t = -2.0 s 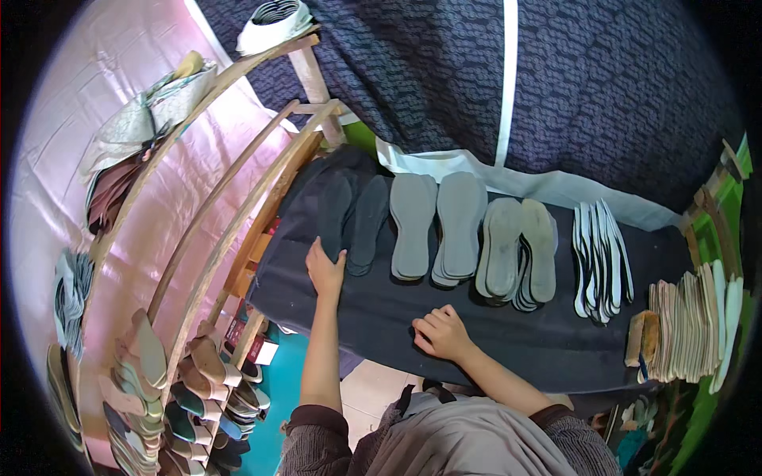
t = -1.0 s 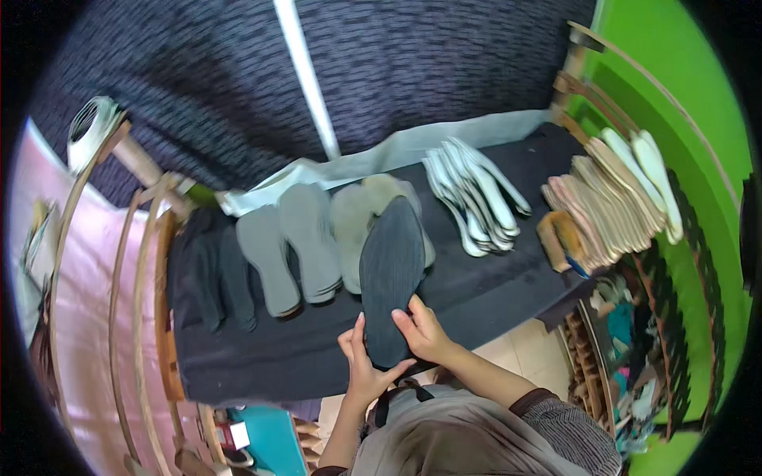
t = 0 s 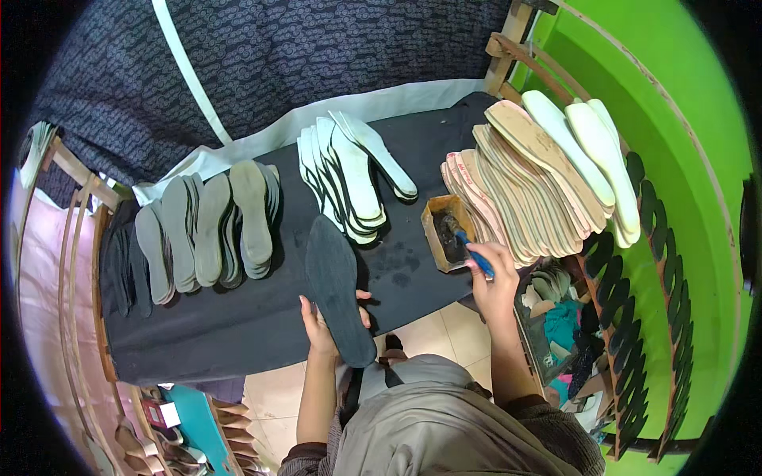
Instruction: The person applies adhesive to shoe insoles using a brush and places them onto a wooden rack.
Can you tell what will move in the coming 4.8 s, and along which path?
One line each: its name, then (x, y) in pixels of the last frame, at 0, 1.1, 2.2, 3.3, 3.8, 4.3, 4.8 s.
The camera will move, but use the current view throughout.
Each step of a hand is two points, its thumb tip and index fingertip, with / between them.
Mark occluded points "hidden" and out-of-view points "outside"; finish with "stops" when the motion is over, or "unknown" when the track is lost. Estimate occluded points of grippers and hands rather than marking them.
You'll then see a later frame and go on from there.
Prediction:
blue-handled glue brush: (469, 248) (355, 318) (368, 253) (358, 277) (380, 242) (365, 308) (370, 300)
left hand: (295, 296)/(358, 288) (313, 296)/(337, 278) (320, 299)/(352, 282) (314, 304)/(330, 274) (315, 303)/(335, 279) (312, 303)/(325, 273) (307, 304)/(332, 281)
right hand: (467, 260)/(473, 246) (374, 331)/(357, 331) (379, 262)/(367, 256) (377, 281)/(359, 281) (386, 259)/(380, 245) (378, 325)/(366, 315) (384, 319)/(370, 309)

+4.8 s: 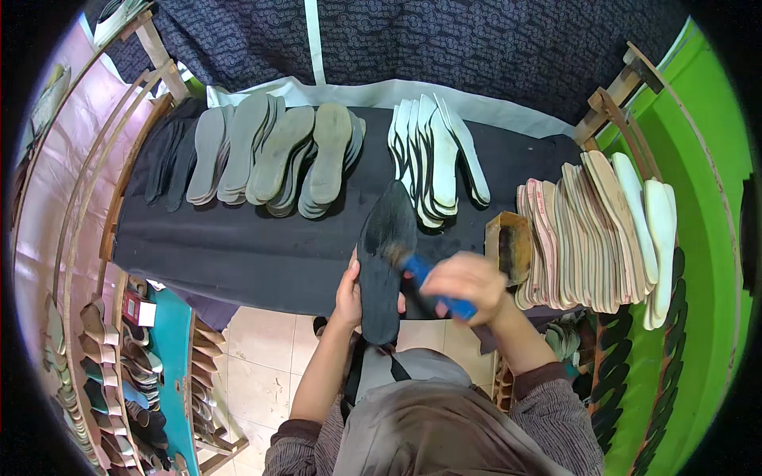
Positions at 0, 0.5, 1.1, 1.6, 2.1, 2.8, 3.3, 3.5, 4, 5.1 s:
blue-handled glue brush: (427, 278) (419, 294) (439, 263) (403, 294) (408, 278) (398, 259) (393, 306) (404, 267) (395, 317) (442, 261)
left hand: (352, 261)/(385, 249) (354, 261)/(384, 242) (351, 258)/(377, 243) (352, 255)/(376, 234) (340, 254)/(373, 234) (333, 259)/(370, 235) (329, 259)/(369, 236) (321, 262)/(367, 233) (331, 257)/(370, 230) (357, 256)/(375, 235)
right hand: (432, 303)/(426, 287) (422, 315)/(416, 302) (443, 281)/(442, 269) (414, 322)/(405, 308) (414, 299)/(405, 285) (407, 287)/(395, 274) (409, 320)/(392, 315) (414, 293)/(401, 282) (417, 331)/(398, 326) (450, 271)/(445, 261)

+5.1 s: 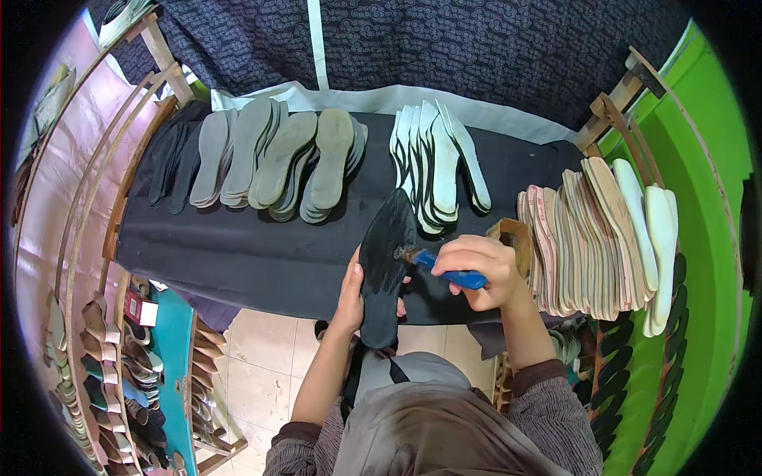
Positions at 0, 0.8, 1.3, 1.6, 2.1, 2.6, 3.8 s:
blue-handled glue brush: (439, 267) (439, 263) (440, 235) (436, 243) (425, 276) (435, 227) (395, 310)
right hand: (447, 277)/(441, 266) (445, 273)/(439, 261) (443, 255)/(442, 243) (444, 258)/(437, 243) (434, 287)/(424, 279) (444, 241)/(437, 228) (409, 328)/(394, 320)

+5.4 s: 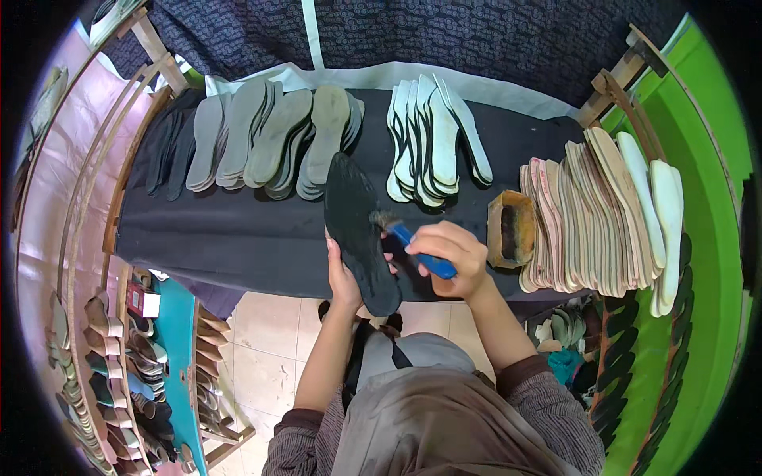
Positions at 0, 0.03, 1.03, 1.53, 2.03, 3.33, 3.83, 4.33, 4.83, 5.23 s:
black shoe insole: (358, 234) (358, 234) (356, 233) (355, 235) (354, 233) (350, 219) stops
blue-handled glue brush: (412, 244) (411, 251) (374, 267) (375, 279) (383, 287) (401, 306) (415, 286) (397, 286) (396, 299) (394, 273)
left hand: (323, 238)/(357, 220) (324, 237)/(355, 219) (325, 241)/(339, 216) (329, 244)/(359, 224) (324, 239)/(346, 215) (323, 232)/(370, 219) (324, 234)/(367, 221) (318, 233)/(358, 216) stops
right hand: (411, 270)/(404, 258) (411, 276)/(403, 265) (381, 288)/(376, 276) (383, 305)/(376, 291) (393, 309)/(386, 300) (407, 320)/(396, 311) (419, 302)/(417, 291) (405, 307)/(395, 299) (408, 306)/(393, 299) (402, 297)/(392, 288)

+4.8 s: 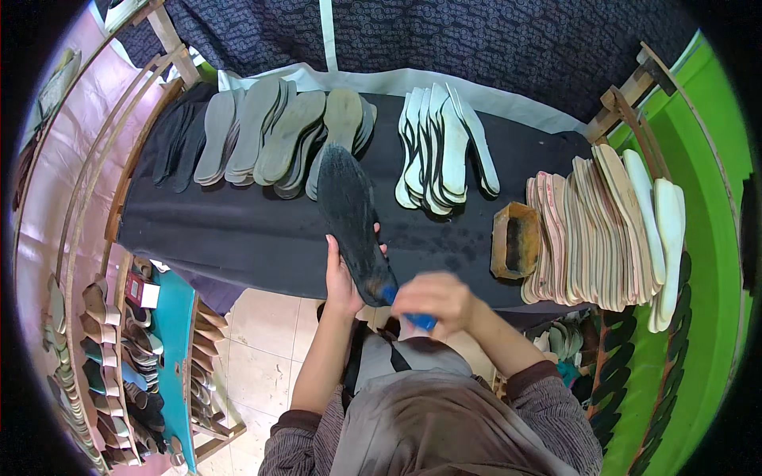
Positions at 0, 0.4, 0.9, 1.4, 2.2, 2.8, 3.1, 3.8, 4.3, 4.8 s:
black shoe insole: (352, 225) (352, 224) (351, 225) (348, 226) (345, 227) (345, 227) (345, 226) (354, 229) (389, 220) (441, 273)
blue-handled glue brush: (400, 303) (399, 277) (388, 305) (400, 321) (407, 308) (412, 285) (413, 288) (509, 258) (512, 248) (520, 254)
left hand: (326, 234)/(365, 219) (327, 235)/(365, 220) (325, 237)/(363, 222) (322, 237)/(360, 220) (320, 237)/(357, 220) (321, 239)/(358, 223) (321, 238)/(358, 222) (325, 237)/(366, 227) (358, 215)/(400, 226) (415, 250)/(440, 297)
right hand: (411, 310)/(398, 303) (405, 302)/(397, 292) (396, 322)/(389, 309) (413, 332)/(404, 323) (418, 323)/(405, 313) (418, 306)/(410, 296) (419, 310)/(410, 298) (506, 285)/(508, 267) (506, 269)/(518, 244) (473, 319)/(485, 302)

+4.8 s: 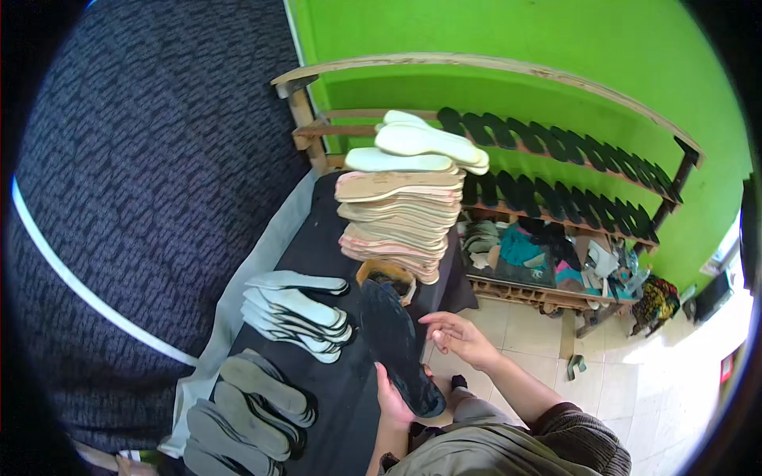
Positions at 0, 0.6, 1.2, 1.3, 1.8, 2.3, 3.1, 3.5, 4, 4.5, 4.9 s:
black shoe insole: (395, 347) (474, 292) (497, 170) (486, 151) (445, 112) (424, 124) (419, 133) (427, 123) (427, 123) hidden hidden
left hand: (373, 362)/(414, 352) (454, 307)/(464, 294) (487, 169)/(476, 161) (473, 147)/(463, 140) (438, 96)/(429, 92) (417, 116)/(412, 119) (412, 130)/(403, 135) (430, 112)/(422, 112) (417, 219)/(411, 225) (361, 465)/(365, 471) outside
right hand: (434, 333)/(425, 321) (500, 287)/(495, 288) (513, 152)/(509, 156) (500, 131)/(496, 135) (459, 94)/(457, 97) (438, 112)/(438, 117) (442, 121)/(443, 121) (459, 125)/(459, 124) (526, 171)/(526, 166) (424, 353)/(423, 348) outside

